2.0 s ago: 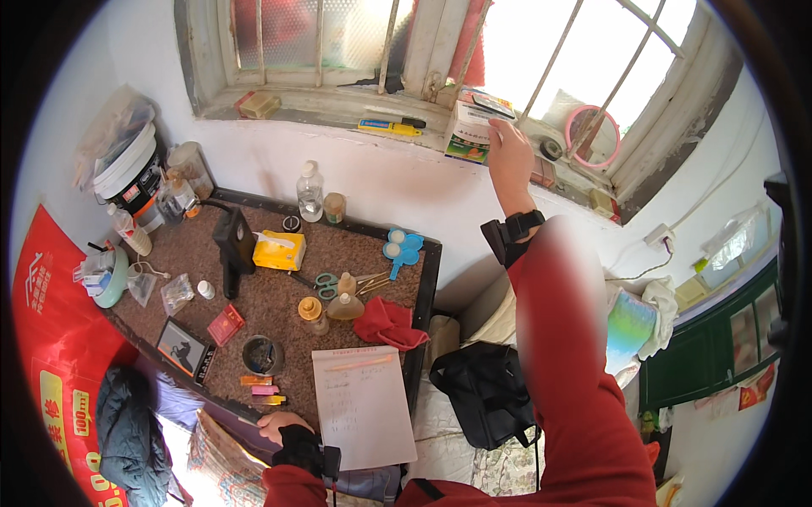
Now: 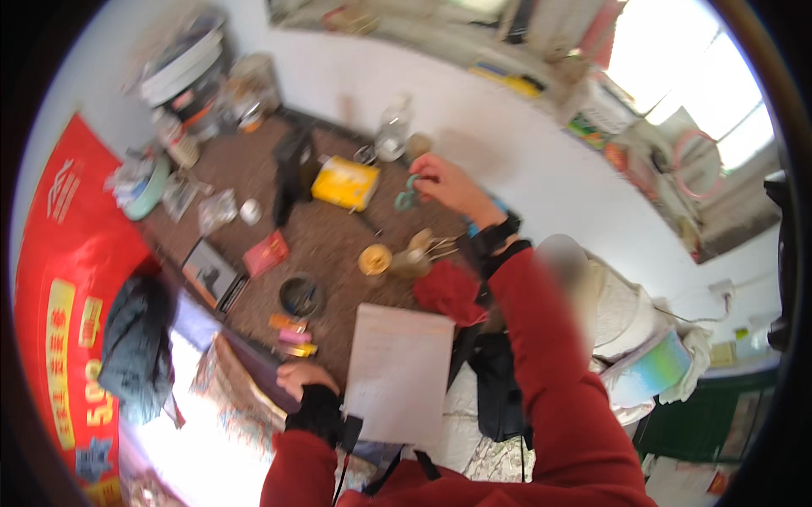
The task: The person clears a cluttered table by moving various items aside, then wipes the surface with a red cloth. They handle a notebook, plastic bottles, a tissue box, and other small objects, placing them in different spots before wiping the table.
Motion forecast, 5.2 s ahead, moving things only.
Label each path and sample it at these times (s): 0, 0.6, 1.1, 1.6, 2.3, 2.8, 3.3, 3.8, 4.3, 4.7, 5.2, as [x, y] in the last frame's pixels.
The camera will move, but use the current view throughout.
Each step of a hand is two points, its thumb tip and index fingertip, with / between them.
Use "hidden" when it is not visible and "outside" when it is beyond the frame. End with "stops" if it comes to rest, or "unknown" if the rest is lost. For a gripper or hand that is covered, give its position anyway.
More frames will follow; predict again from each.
teal-handled scissors: [409, 193] [582, 228] [635, 264] [658, 186] stops
bunch of cotton swabs: [440, 246] [440, 246] [440, 246] [440, 246] [440, 246] [440, 246] [440, 246] [440, 246] [433, 249] [441, 253] [419, 344]
left hand: [295, 372]/[296, 377] [281, 357]/[284, 364] [270, 356]/[283, 356] [269, 353]/[283, 356] [278, 347]/[277, 354] [286, 349]/[272, 353] [271, 345]/[265, 349] [276, 358]/[277, 365] [273, 362]/[286, 368] stops
right hand: [417, 184]/[413, 177] [596, 243]/[588, 239] [637, 277]/[631, 265] [658, 191]/[652, 185] [661, 232]/[684, 231] [673, 236]/[695, 246] [663, 249]/[685, 251] [472, 272]/[470, 266] [446, 246]/[444, 240] [452, 250]/[451, 247] [433, 340]/[434, 334]

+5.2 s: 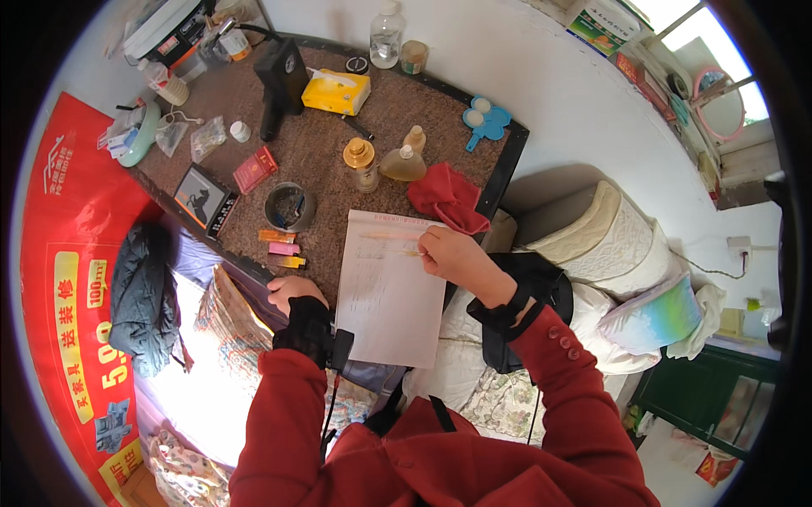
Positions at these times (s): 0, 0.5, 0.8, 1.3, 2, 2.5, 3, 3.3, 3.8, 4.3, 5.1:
bunch of cotton swabs: [412, 251] [467, 143] [497, 124] [492, 123] [482, 122] [482, 122] [482, 122] [482, 122] [482, 122] [495, 142] [495, 143]
black pen-like stick: [358, 127] [358, 127] [358, 127] [358, 127] [358, 127] [358, 127] [360, 129] [401, 127] [499, 117] [491, 121] [491, 121]
right hand: [430, 250]/[431, 244] [480, 159]/[485, 157] [491, 132]/[496, 141] [469, 132]/[461, 115] [405, 141]/[401, 137] [403, 166]/[399, 158] [380, 149]/[371, 144] [421, 142]/[417, 132] [493, 132]/[502, 126] [509, 137]/[509, 130] [487, 133]/[500, 137]

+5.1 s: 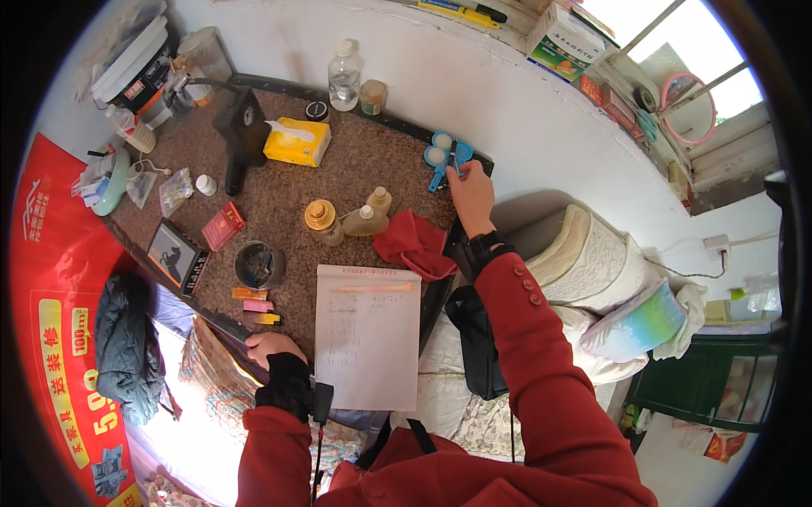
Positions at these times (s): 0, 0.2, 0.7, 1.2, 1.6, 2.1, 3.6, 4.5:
flat bottle of yellowish liquid: [364, 222] [364, 222] [366, 218] [386, 150] stops
small beige bottle: [379, 200] [379, 200] [376, 201] [400, 132] [404, 141] stops
gold-capped bottle: [322, 221] [322, 221] [322, 221] [322, 221] [322, 221] [349, 193] [385, 166] [385, 166]
red cloth: [414, 245] [414, 245] [414, 245] [414, 245] [414, 245] [414, 245] [404, 239] [322, 181]
right hand: [451, 170]/[464, 172] [447, 166]/[463, 167] [368, 231]/[366, 193] [380, 161]/[397, 125] [396, 178]/[418, 131] [336, 212]/[352, 185] [424, 255]/[415, 233] [306, 150]/[309, 134]

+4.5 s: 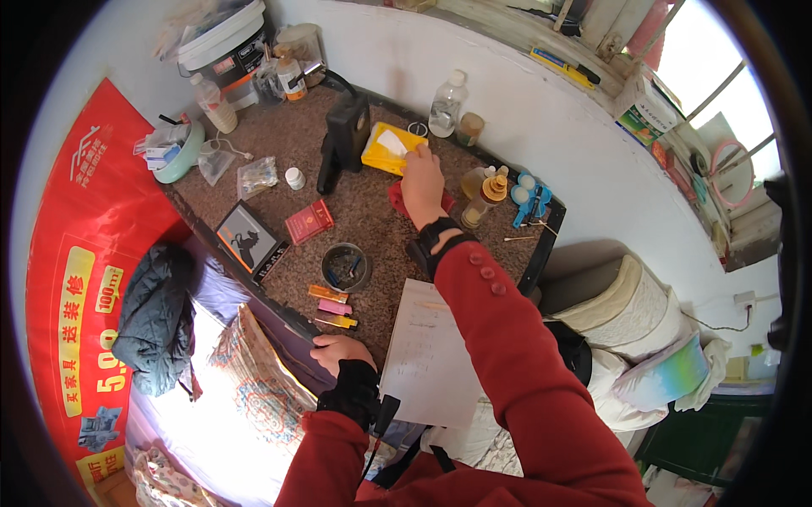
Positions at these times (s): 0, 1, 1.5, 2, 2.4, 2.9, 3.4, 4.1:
yellow tissue pack: [392, 150] [492, 260] stops
small cream jar with black lid: [417, 131] [417, 131] [416, 178] [413, 259] [471, 429] outside outside outside
left hand: [313, 338]/[323, 348] [318, 340]/[327, 348] [317, 339]/[326, 348] [317, 329]/[326, 339] [390, 425]/[398, 391] outside unknown
right hand: [403, 167]/[407, 152] [381, 158]/[397, 138] [435, 152]/[442, 139] [437, 262]/[421, 248] [504, 439]/[480, 426] outside unknown

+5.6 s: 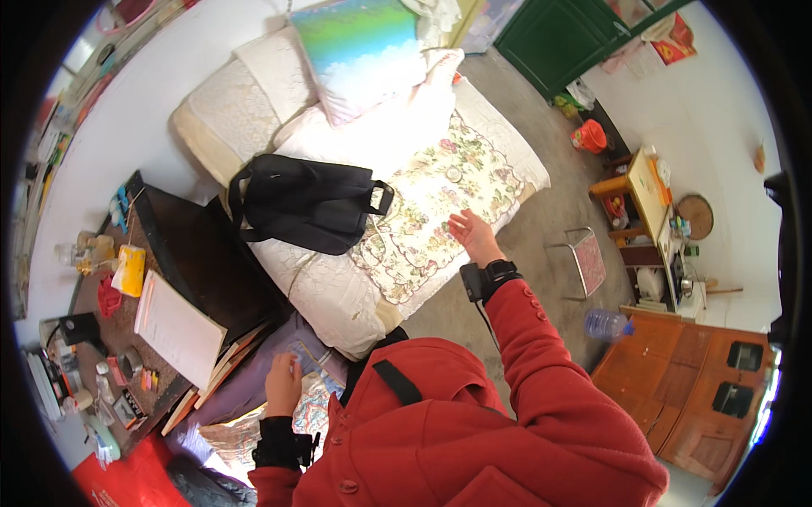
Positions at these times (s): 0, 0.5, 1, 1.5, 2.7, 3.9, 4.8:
red cloth: [108, 295] [108, 295] [108, 295] [108, 295] [106, 284] [97, 280] [104, 264]
clear plastic water bottle: [75, 254] [75, 254] [75, 254] [75, 254] [75, 254] [79, 236] [82, 240]
small brown-topped container: [87, 241] [87, 241] [87, 241] [87, 241] [87, 241] [95, 226] [95, 226]
left hand: [297, 364]/[294, 358] [216, 386]/[219, 387] [147, 359]/[122, 373] [159, 345]/[129, 339] [104, 292]/[100, 283] [94, 230]/[86, 238] [119, 271]/[110, 254]
right hand: [467, 210]/[460, 211] [271, 281]/[270, 287] [190, 258]/[186, 260] [180, 213]/[187, 199] [178, 220]/[185, 208] stops

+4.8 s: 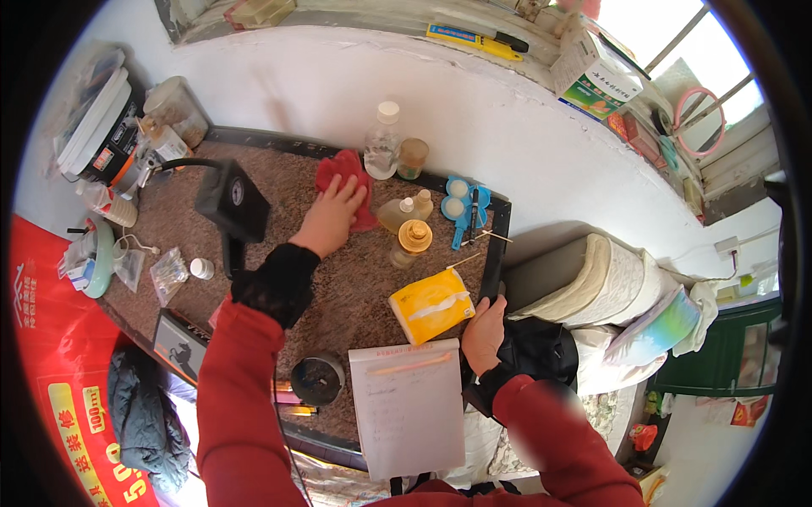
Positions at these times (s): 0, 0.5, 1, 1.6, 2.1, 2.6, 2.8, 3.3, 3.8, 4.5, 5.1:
flat bottle of yellowish liquid: [397, 214] [397, 214] [397, 214] [397, 214] [397, 214] [397, 214] [397, 214] [397, 214] [397, 214] [397, 214] [375, 184]
red cloth: [345, 185] [321, 189] [322, 199] [322, 199] [322, 199] [322, 199] [322, 199] [322, 199] [315, 238] [270, 255] [270, 255]
black air pump with hose: [233, 200] [233, 200] [233, 196] [332, 130] [337, 124] stops
black electric shaver: [232, 255] [232, 255] [232, 255] [232, 255] [232, 255] [232, 255] [233, 229] [276, 166] [289, 224] [331, 184] [320, 180]
left hand: [350, 218]/[363, 189] [334, 210]/[326, 185] [239, 193]/[211, 185] [323, 132]/[318, 101] [325, 138]/[314, 91] [209, 208]/[200, 205] [251, 226]/[225, 211] [285, 155]/[267, 164] [282, 240]/[278, 213] [349, 219]/[346, 192] [363, 190]/[360, 172]

